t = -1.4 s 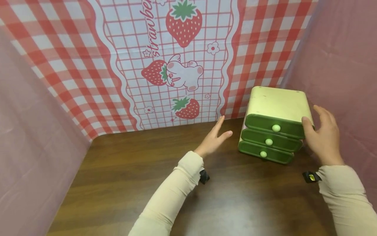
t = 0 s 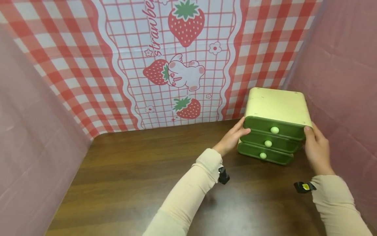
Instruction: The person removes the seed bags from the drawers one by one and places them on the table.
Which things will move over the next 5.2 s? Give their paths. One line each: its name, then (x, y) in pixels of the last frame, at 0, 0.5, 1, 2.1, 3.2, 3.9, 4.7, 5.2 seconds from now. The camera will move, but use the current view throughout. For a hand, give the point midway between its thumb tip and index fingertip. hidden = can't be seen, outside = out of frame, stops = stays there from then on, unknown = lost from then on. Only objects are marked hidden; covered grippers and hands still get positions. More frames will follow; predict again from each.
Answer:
small green drawer cabinet: (274, 123) (261, 124) (243, 124) (197, 126) (191, 128) (191, 123) stops
green drawer with round knob: (275, 128) (262, 130) (243, 130) (200, 133) (196, 134) stops
left hand: (249, 122) (236, 124) (218, 127) (176, 135) (170, 137) (172, 119) stops
right hand: (312, 123) (301, 123) (280, 121) (231, 122) (227, 122) (214, 131) (198, 138) (198, 139)

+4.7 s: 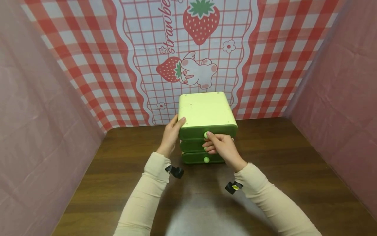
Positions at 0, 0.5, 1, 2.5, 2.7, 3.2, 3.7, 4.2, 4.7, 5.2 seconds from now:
green drawer with round knob: (207, 132) (208, 133) (209, 140) (210, 154) stops
right hand: (208, 136) (208, 137) (209, 149) (212, 178) (213, 182) (231, 174) (233, 134) (213, 140) (207, 147) (207, 146)

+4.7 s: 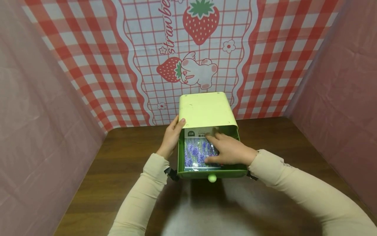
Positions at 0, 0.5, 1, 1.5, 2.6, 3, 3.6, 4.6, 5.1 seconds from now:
lavender seed packet: (201, 150) (198, 151) (198, 151) (197, 150) (202, 145) (207, 147) (215, 155) (254, 114) (250, 124)
right hand: (208, 147) (207, 146) (210, 139) (216, 136) (219, 141) (224, 142) (232, 149) (270, 112) (263, 123)

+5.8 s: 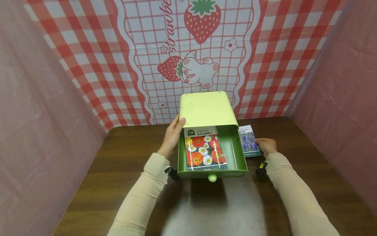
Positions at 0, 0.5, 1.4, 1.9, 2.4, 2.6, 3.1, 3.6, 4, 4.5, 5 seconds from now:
right hand: (258, 140) (256, 143) (256, 133) (247, 114) (219, 134) (214, 140) (209, 148) (208, 146) (210, 141) (218, 135) (216, 141)

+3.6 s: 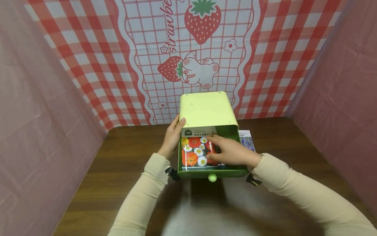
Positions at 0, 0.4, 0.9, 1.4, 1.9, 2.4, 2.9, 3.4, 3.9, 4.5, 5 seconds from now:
orange and white poppy seed packet: (200, 150) (199, 150) (199, 149) (200, 148) (202, 147) (206, 146) (213, 156) (235, 131) (254, 130) (271, 129) (270, 142)
right hand: (209, 146) (210, 141) (218, 135) (216, 141) (218, 140) (222, 139) (228, 147) (253, 125) unknown

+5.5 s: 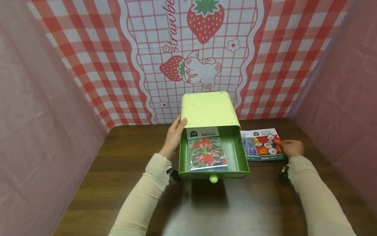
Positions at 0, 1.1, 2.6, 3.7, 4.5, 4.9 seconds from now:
right hand: (283, 143) (279, 143) (221, 146) (212, 151) (215, 142) (219, 140)

